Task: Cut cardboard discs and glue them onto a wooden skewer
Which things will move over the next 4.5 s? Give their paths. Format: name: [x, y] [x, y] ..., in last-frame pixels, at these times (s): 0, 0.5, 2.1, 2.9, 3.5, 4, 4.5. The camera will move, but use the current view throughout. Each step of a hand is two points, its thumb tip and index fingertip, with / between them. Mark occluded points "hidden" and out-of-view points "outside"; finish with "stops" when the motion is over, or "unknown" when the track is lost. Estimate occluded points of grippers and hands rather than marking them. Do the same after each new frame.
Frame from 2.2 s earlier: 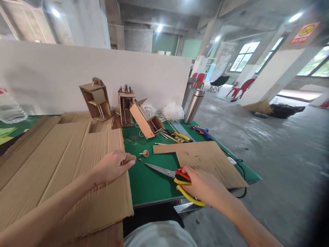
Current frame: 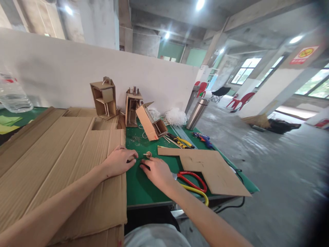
scissors with red and yellow handles: [177, 177] [177, 177] [177, 177] [175, 176] [193, 176] [165, 190] [161, 197]
small cardboard piece: hidden hidden [128, 148] [136, 150] [145, 148] [159, 153] [161, 156]
tiny cardboard scrap: [142, 162] [141, 163] [155, 108] hidden hidden hidden hidden
left hand: [134, 159]/[137, 160] [134, 159]/[137, 160] [130, 153]/[131, 144] [138, 154]/[140, 146] [143, 151]/[148, 140] [151, 160]/[162, 140] [151, 165]/[166, 139]
right hand: [142, 165]/[141, 163] [143, 165]/[143, 165] [153, 109]/[154, 107] [190, 186]/[180, 176] [183, 182]/[181, 183] [151, 204]/[150, 183] [154, 206]/[149, 199]

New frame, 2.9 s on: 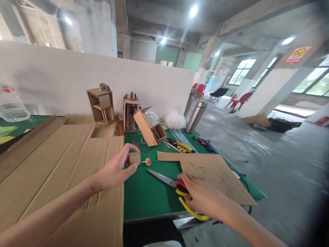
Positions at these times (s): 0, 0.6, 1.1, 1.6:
scissors with red and yellow handles: [176, 185] [195, 185] [166, 202] [162, 210]
small cardboard piece: [134, 159] [142, 159] [157, 165] [158, 169]
left hand: [136, 164]/[137, 154] [139, 162]/[145, 150] [148, 173]/[159, 151] [148, 178]/[163, 151]
right hand: [192, 196]/[181, 184] [185, 193]/[182, 194] [151, 220]/[149, 195] [153, 225]/[148, 214]

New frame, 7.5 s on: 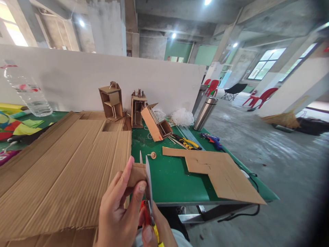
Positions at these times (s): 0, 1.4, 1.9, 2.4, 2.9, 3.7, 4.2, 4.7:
left hand: [139, 184]/[131, 158] [140, 183]/[131, 160] [139, 184]/[132, 159] [139, 185]/[134, 158] [136, 185]/[136, 156] [137, 182]/[127, 156] [136, 183]/[134, 168] [137, 182]/[136, 167]
right hand: [139, 223]/[137, 224] [142, 224]/[139, 225] [144, 222]/[143, 227] [142, 223]/[144, 228] [146, 223]/[144, 228] [147, 221]/[152, 230] [144, 225]/[144, 230] [137, 220]/[144, 233]

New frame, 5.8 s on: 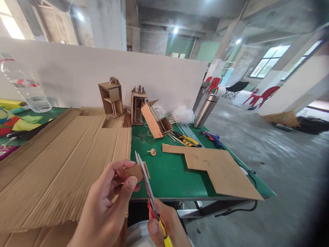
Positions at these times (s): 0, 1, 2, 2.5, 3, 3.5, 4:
left hand: [134, 175]/[133, 167] [134, 176]/[137, 166] [134, 176]/[135, 169] [133, 177]/[134, 169] [134, 175]/[135, 167] [134, 175]/[136, 165] [133, 176]/[140, 163]
right hand: [150, 217]/[153, 223] [138, 215]/[148, 224] [136, 216]/[143, 225] [138, 209]/[145, 221] [142, 216]/[146, 227] [144, 218]/[148, 228] [140, 208]/[145, 224]

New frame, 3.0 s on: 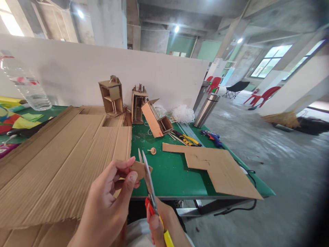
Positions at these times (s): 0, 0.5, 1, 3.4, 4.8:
left hand: [135, 173]/[135, 165] [134, 172]/[137, 163] [133, 174]/[141, 161] [136, 174]/[130, 172] [135, 175]/[133, 170]
right hand: [142, 213]/[146, 224] [145, 215]/[148, 225] [140, 206]/[145, 222] [146, 213]/[144, 218] [140, 206]/[143, 222]

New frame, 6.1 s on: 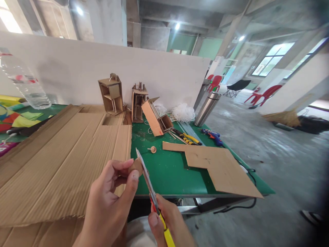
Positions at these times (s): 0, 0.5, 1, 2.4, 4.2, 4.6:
right hand: [149, 212]/[147, 218] [151, 212]/[148, 220] [151, 214]/[142, 213] [152, 214]/[150, 221] [139, 221]/[150, 226] [137, 213]/[145, 221]

